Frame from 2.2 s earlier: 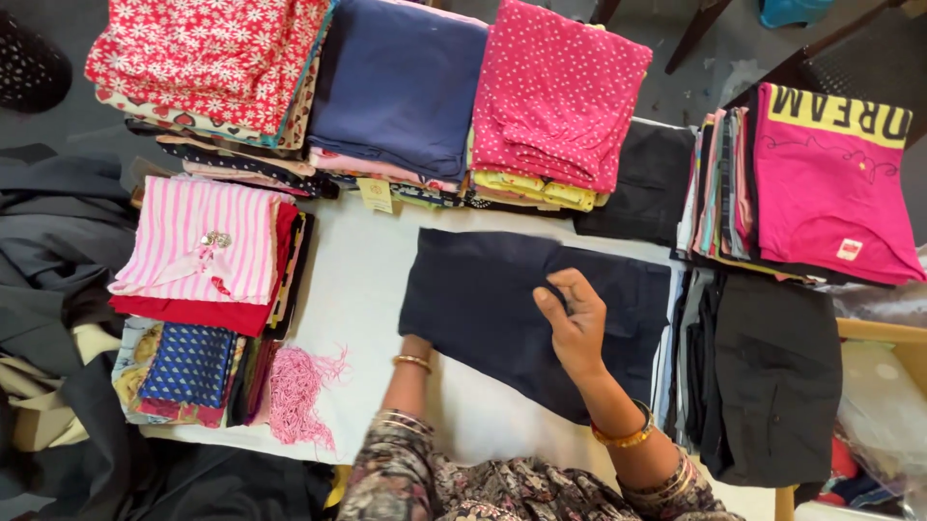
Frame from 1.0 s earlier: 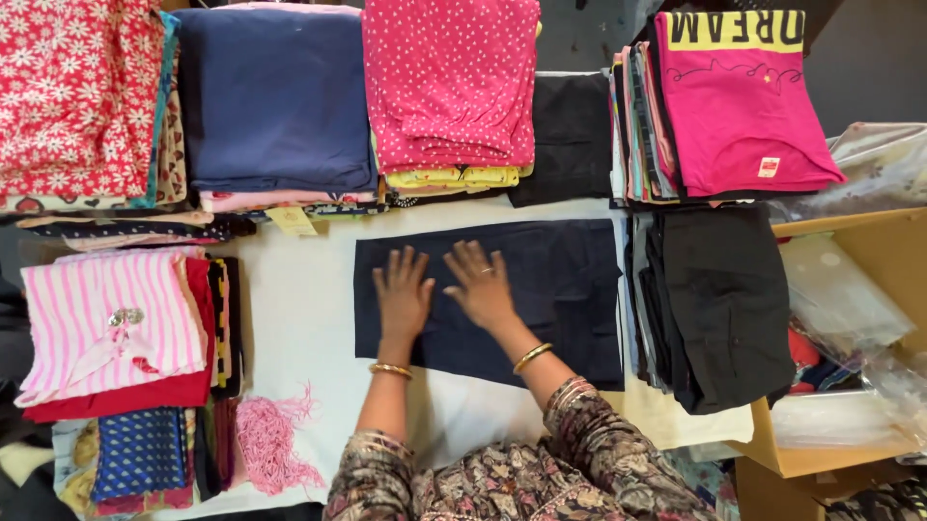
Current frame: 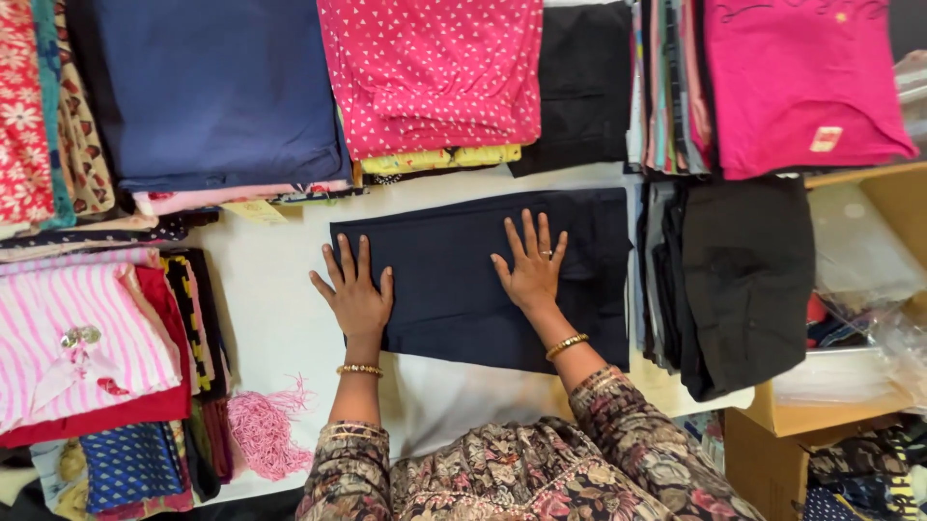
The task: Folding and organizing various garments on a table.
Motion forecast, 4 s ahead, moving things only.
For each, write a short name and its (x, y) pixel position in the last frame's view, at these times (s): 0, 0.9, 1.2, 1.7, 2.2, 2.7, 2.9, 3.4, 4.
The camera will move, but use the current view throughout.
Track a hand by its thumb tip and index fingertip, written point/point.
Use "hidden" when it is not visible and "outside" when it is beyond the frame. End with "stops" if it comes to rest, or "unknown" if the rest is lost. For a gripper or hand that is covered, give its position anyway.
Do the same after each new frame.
navy blue trousers: (481, 281) (481, 281) (481, 281) (498, 279) (507, 274) (568, 274) (562, 263) (573, 279) (573, 279)
left hand: (388, 267)/(363, 237) (404, 296)/(373, 267) (414, 301)/(391, 270) (386, 299)/(337, 270) (408, 306)/(398, 283) (581, 308)/(568, 246) (572, 307)/(569, 274) (563, 290)/(563, 247) (573, 277)/(586, 237)
right hand: (493, 257)/(508, 219) (550, 240)/(571, 229) (560, 228)/(586, 219) (495, 299)/(504, 259) (577, 274)/(605, 250) (594, 255)/(575, 241) (560, 257)/(564, 246) (576, 285)/(587, 271) (576, 311)/(592, 284)

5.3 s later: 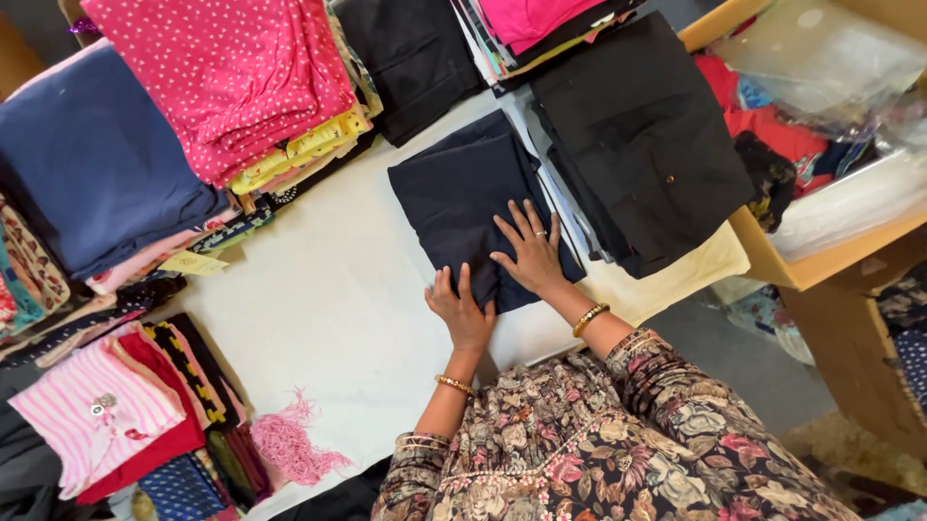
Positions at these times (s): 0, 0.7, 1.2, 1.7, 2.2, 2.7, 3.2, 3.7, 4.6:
navy blue trousers: (482, 211) (478, 221) (484, 214) (485, 220) (486, 229) (483, 272) (486, 272) (517, 254) (625, 143)
left hand: (494, 295)/(468, 265) (472, 304)/(447, 267) (477, 307)/(477, 274) (471, 304)/(470, 278) (470, 280)/(445, 255) (469, 284)/(447, 255) (467, 206)/(443, 176) (487, 200)/(473, 189) (635, 81)/(648, 27)
right hand: (491, 255)/(496, 216) (508, 223)/(528, 187) (526, 204)/(541, 195) (517, 208)/(544, 165) (514, 217)/(541, 165) (537, 287)/(556, 234) (555, 310)/(558, 300) (578, 300)/(577, 287) (715, 193)/(763, 166)

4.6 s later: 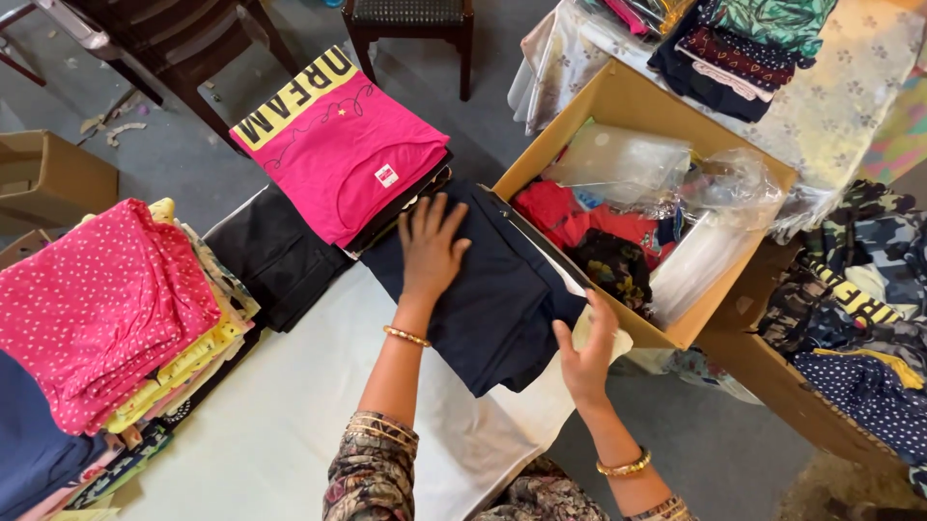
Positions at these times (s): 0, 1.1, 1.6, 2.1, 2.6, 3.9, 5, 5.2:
right hand: (553, 321)/(581, 291) (523, 307)/(533, 272) (531, 296)/(544, 263) (361, 417)/(352, 395) outside outside/(310, 515) (386, 416)/(381, 415) (397, 394)/(375, 387)

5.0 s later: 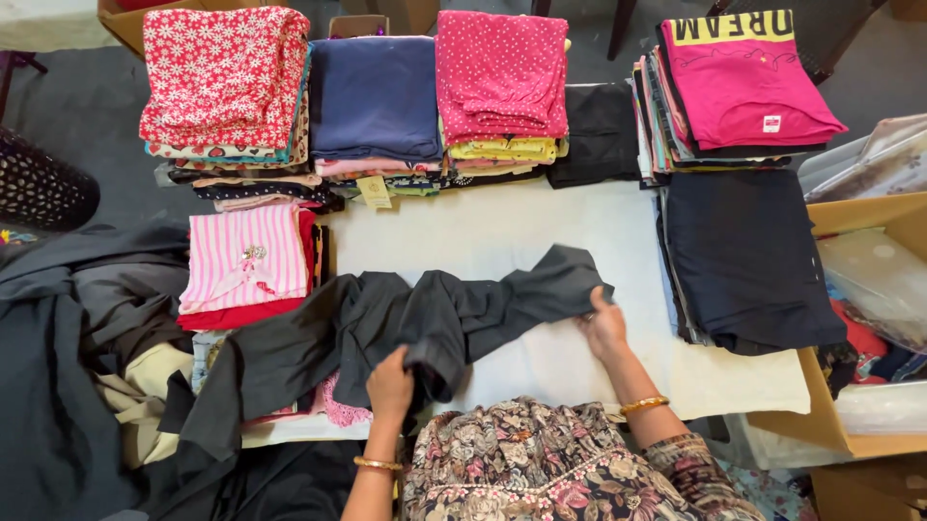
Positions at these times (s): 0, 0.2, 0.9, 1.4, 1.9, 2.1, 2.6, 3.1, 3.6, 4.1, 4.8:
dark grey trousers: (420, 326) (475, 311) (496, 301) (489, 297) (486, 300) (491, 296) (483, 320) (490, 296) (505, 291) (504, 327) (436, 316)
left hand: (410, 369)/(408, 348) (449, 350)/(448, 319) (443, 357)/(429, 346) (452, 373)/(436, 346) (455, 370)/(452, 352) (461, 382)/(461, 366) (449, 355)/(438, 342) (472, 323)/(460, 318) (485, 311)/(478, 301) (464, 324)/(479, 298) (335, 338)/(312, 326)
right hand: (600, 286)/(586, 287) (697, 251)/(670, 241) (579, 310)/(583, 295) (467, 354)/(433, 322) (515, 343)/(480, 322) (509, 327)/(477, 317) (463, 291)/(479, 277) (474, 310)/(472, 288) (489, 319)/(484, 275) (507, 322)/(498, 292) (556, 290)/(552, 276)

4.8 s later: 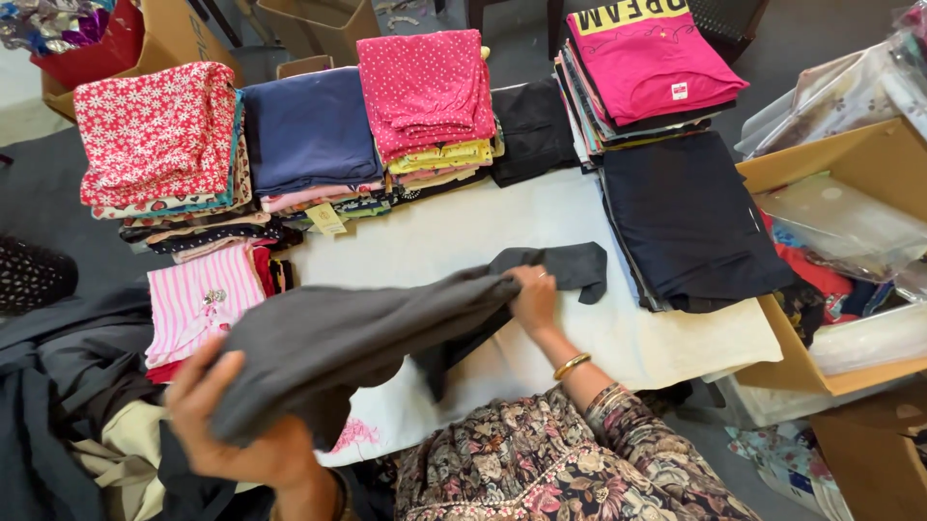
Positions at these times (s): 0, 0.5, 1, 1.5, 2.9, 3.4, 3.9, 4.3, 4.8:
dark grey trousers: (384, 330) (357, 322) (393, 343) (398, 351) (359, 310) (369, 312) (362, 321) (371, 323) (381, 331)
left hand: (253, 362)/(231, 353) (168, 396)/(152, 400) (273, 417)/(254, 395) (237, 453)/(243, 442) (166, 386)/(138, 368) (163, 427)/(139, 409) (194, 433)/(170, 418) (195, 435)/(169, 420) (210, 448)/(190, 430)
right hand: (513, 288)/(506, 276) (588, 246)/(583, 232) (576, 284)/(568, 268) (536, 256)/(529, 236) (550, 289)/(538, 274) (600, 163)/(586, 148) (533, 210)/(531, 212) (550, 249)/(560, 254) (575, 213)/(605, 195)

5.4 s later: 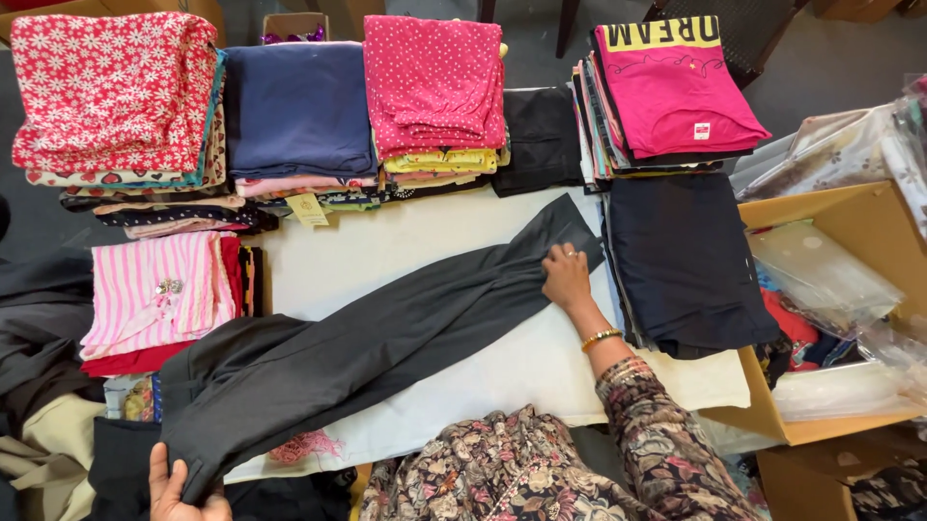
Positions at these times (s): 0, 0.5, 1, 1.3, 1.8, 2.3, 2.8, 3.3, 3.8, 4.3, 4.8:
dark grey trousers: (374, 344) (369, 348) (371, 342) (371, 339) (374, 339) (381, 330) (388, 339) (459, 289) (499, 289) (503, 307) (508, 305)
left hand: (180, 465)/(155, 445) (206, 470)/(182, 464) (207, 457)/(181, 459) (200, 434)/(178, 430) (186, 433)/(168, 421) (215, 461)/(196, 440) (178, 468)/(146, 436) (208, 337)/(193, 301) (311, 350)/(297, 327) (317, 367)/(281, 341) (484, 356)/(487, 336)
right hand: (550, 273)/(546, 271) (571, 268)/(583, 274) (574, 228)/(574, 235) (569, 178)/(569, 187) (571, 237)/(579, 238) (561, 232)/(592, 218) (621, 187)/(623, 175) (786, 179)/(791, 165) (735, 266)/(744, 253) (765, 263)/(805, 247) (746, 282)/(782, 275)

